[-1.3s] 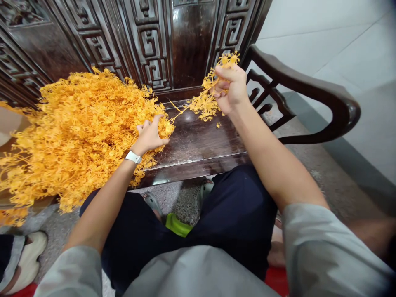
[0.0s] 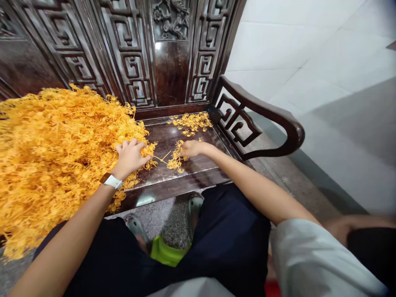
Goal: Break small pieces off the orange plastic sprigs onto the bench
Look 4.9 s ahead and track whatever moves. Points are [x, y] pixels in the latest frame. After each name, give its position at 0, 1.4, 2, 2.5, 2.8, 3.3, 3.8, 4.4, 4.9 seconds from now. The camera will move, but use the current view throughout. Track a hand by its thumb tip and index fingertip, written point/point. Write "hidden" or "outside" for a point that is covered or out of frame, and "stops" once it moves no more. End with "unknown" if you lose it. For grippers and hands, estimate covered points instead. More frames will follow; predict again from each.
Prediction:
orange plastic sprig: [175, 158] [169, 158] [174, 157] [174, 150] [175, 156] [180, 147] [213, 130] [214, 135] [225, 133]
left hand: [151, 154]/[145, 150] [149, 155]/[152, 142] [143, 156]/[152, 138] [135, 155]/[142, 139] [158, 151]/[155, 131] [139, 146]/[138, 143] [142, 149]/[136, 136] [172, 155]/[171, 153] [203, 133]/[197, 127]
right hand: [180, 153]/[185, 152] [160, 137]/[163, 141] [161, 139]/[168, 138] [172, 138]/[181, 134] [164, 142]/[174, 137] [170, 133]/[185, 124] [215, 106]/[229, 105] [207, 118]/[215, 112] [224, 115]/[231, 111]

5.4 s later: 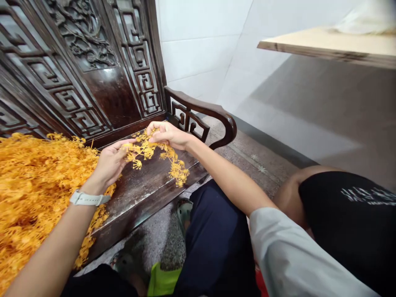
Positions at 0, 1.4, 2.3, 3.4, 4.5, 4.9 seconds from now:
orange plastic sprig: [158, 151] [155, 247] [138, 205] [159, 201] [121, 197] [119, 202]
left hand: [133, 144]/[133, 142] [147, 158]/[147, 144] [128, 193]/[128, 201] [128, 151]/[126, 145] [117, 185]/[116, 183] [116, 198]/[119, 195]
right hand: [149, 142]/[151, 135] [141, 259]/[152, 242] [124, 196]/[138, 196] [144, 199]/[152, 198] [119, 184]/[120, 189] [129, 179]/[120, 189]

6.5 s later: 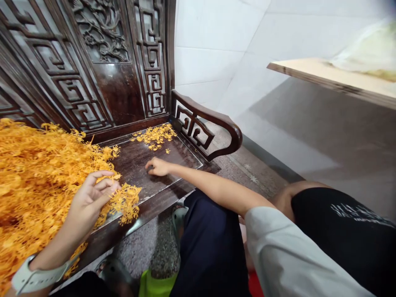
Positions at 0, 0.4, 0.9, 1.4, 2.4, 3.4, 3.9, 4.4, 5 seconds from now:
orange plastic sprig: [124, 201] [130, 200] [125, 189] [125, 194] [117, 219] [124, 195] [140, 186] [139, 187] [138, 171]
left hand: [121, 187]/[109, 176] [121, 189]/[112, 174] [117, 187]/[106, 171] [118, 190]/[111, 173] [111, 203]/[121, 202] [124, 192]/[119, 176] [124, 195]/[122, 173] [122, 189]/[122, 192] [128, 203]/[121, 212]
right hand: [151, 172]/[147, 170] [156, 166]/[154, 160] [155, 162]/[153, 160] [119, 187]/[119, 184] [155, 151]/[156, 152] [126, 189]/[128, 183] [129, 182]/[136, 178] [134, 175]/[140, 171] [143, 152]/[149, 153]

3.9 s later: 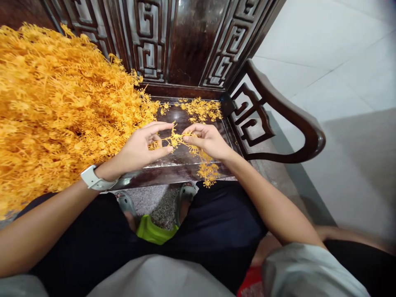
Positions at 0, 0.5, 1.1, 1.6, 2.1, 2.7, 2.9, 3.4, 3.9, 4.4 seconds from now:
orange plastic sprig: [189, 148] [189, 149] [191, 133] [186, 139] [188, 151] [188, 150] [190, 150] [166, 170] [167, 161] [168, 158]
left hand: [175, 150]/[175, 129] [172, 144]/[169, 147] [176, 159]/[166, 164] [172, 143]/[167, 143] [197, 168]/[193, 176] [195, 156]/[177, 170] [196, 155]/[179, 169] [176, 168]/[163, 185] [174, 157]/[164, 173] [175, 161]/[168, 173]
right hand: [180, 140]/[183, 139] [193, 135]/[194, 134] [201, 115]/[204, 120] [207, 106]/[198, 117] [212, 98]/[198, 115] [212, 105]/[217, 119] [209, 103]/[216, 118] [216, 125]/[219, 132] [200, 137]/[202, 133] [213, 108]/[208, 118]

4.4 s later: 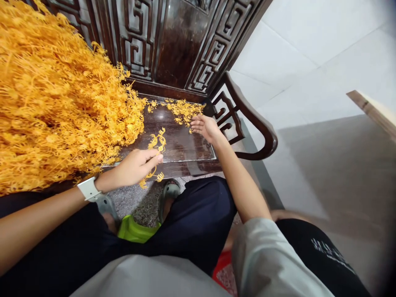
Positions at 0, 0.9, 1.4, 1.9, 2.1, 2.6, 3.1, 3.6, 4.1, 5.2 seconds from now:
orange plastic sprig: [156, 153] [164, 145] [167, 143] [155, 154] [157, 148] [162, 153] [160, 149] [163, 149] [161, 155] [161, 158]
left hand: [163, 157]/[155, 168] [162, 160]/[150, 168] [165, 163]/[156, 173] [157, 161]/[148, 172] [157, 162]/[147, 172] [158, 166]/[150, 177] [155, 164]/[147, 173] [155, 171]/[151, 178] [155, 169]/[149, 176] [153, 167]/[150, 169]
right hand: [197, 110]/[193, 119] [171, 127]/[176, 128] [181, 121]/[183, 121] [176, 126]/[174, 138] [163, 133]/[163, 143] [188, 109]/[191, 120] [172, 127]/[172, 146] [175, 116]/[179, 128] [183, 148]/[182, 147] [180, 134]/[179, 135]

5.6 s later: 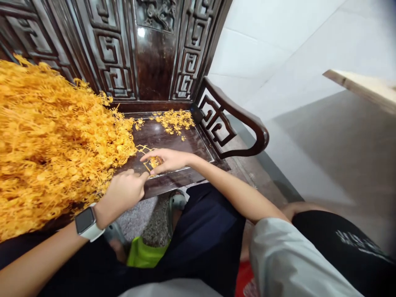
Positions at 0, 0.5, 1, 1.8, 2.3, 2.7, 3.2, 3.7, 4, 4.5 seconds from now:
orange plastic sprig: [150, 161] [152, 159] [153, 154] [153, 164] [142, 167] [145, 171] [151, 160] [143, 177] [142, 179] [151, 180]
left hand: [138, 180]/[142, 180] [141, 176]/[141, 176] [141, 171]/[138, 172] [133, 192]/[138, 190] [132, 189]/[135, 186] [137, 190]/[140, 189] [140, 177]/[140, 179] [146, 173]/[147, 180] [151, 177]/[146, 186] [154, 171]/[143, 183]
right hand: [151, 173]/[141, 161] [152, 143]/[158, 147] [158, 128]/[165, 140] [185, 113]/[189, 123] [174, 140]/[176, 142] [175, 134]/[174, 136] [164, 166]/[156, 148] [144, 163]/[147, 153] [140, 151]/[145, 145] [157, 163]/[141, 157]

